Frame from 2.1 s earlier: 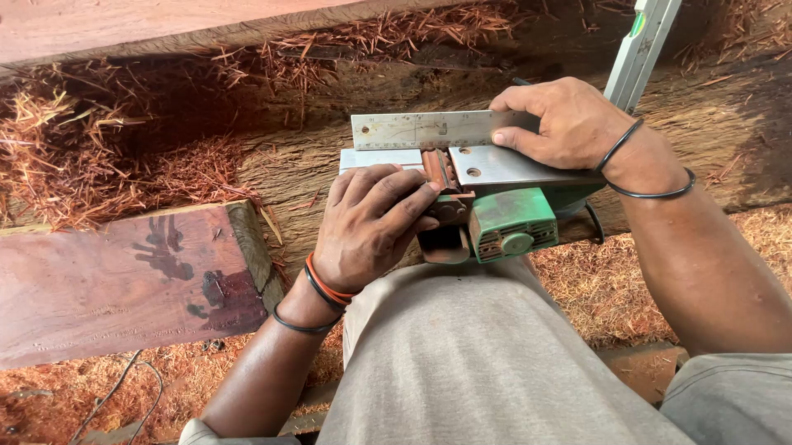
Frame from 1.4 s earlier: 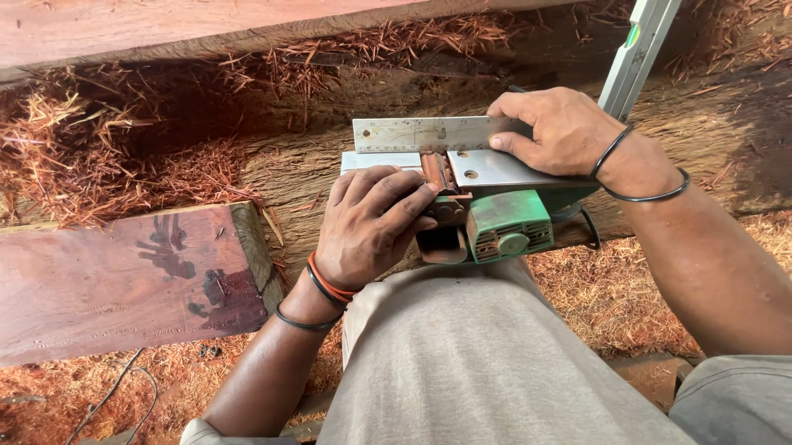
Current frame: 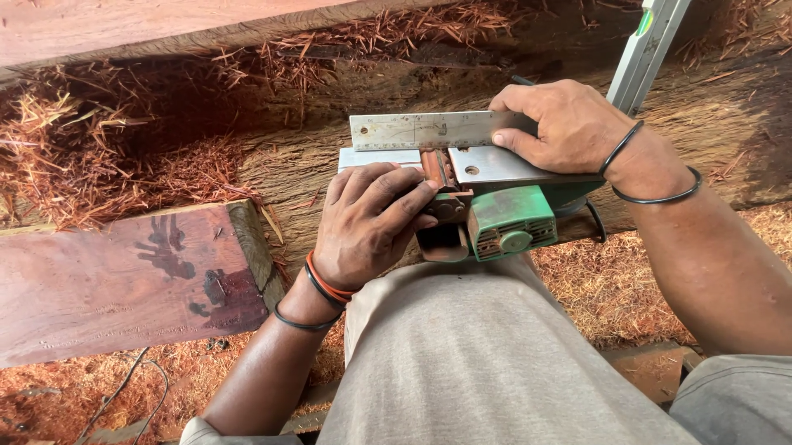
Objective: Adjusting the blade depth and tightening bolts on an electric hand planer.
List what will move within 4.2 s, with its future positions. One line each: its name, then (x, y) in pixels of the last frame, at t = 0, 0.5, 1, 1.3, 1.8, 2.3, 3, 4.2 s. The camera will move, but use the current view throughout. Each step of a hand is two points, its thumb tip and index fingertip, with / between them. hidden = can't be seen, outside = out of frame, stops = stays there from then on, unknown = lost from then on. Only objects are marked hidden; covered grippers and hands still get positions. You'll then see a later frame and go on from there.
right hand: (498, 137)/(496, 112) (496, 136)/(496, 114) (498, 137)/(496, 114) (498, 137)/(495, 114) (495, 139)/(494, 115) (494, 140)/(493, 114) (496, 140)/(475, 111) (494, 142)/(480, 108)

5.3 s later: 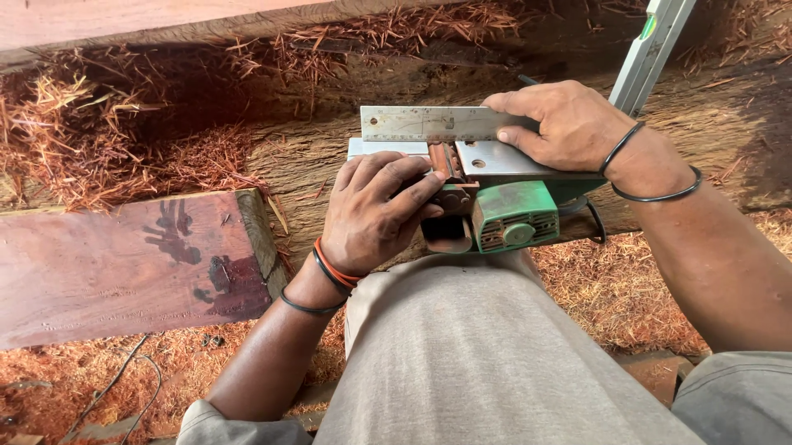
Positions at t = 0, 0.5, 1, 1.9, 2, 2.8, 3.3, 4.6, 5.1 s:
metal try square with spirit level: (484, 124) (487, 123) (491, 125) (494, 140) stops
right hand: (501, 135)/(488, 102) (502, 135)/(486, 107) (515, 136)/(496, 103) (517, 153)/(496, 120) stops

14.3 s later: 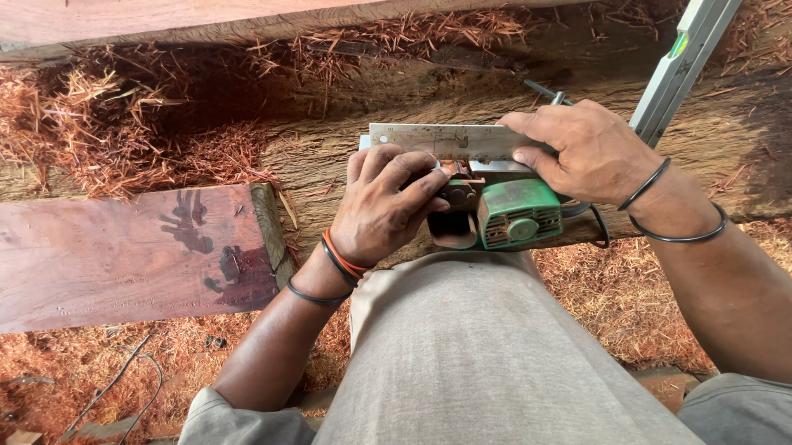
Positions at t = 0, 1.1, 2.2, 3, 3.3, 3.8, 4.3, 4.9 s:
metal try square with spirit level: (500, 142) (499, 144) (498, 143) (497, 143) (496, 143) (496, 144) (496, 143) (543, 126)
right hand: (517, 155)/(502, 123) (517, 158)/(504, 121) (515, 157)/(500, 124) (515, 155)/(501, 122) (515, 156)/(501, 120) (515, 156)/(500, 121) (514, 153)/(498, 121) (573, 142)/(552, 107)

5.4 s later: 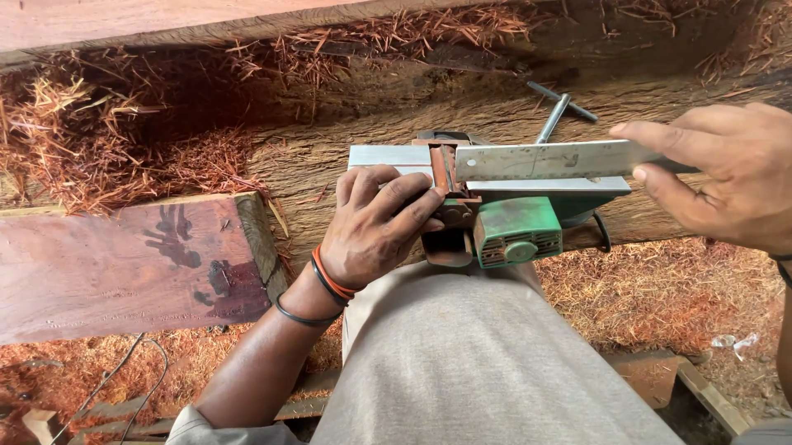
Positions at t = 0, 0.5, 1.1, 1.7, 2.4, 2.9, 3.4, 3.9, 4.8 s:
metal try square with spirit level: (601, 158) (598, 158) (598, 162) (584, 125) (486, 131) stops
right hand: (639, 169)/(618, 129) (636, 169)/(617, 131) (636, 171)/(619, 137) (610, 147)/(602, 104) (505, 142)/(499, 112) stops

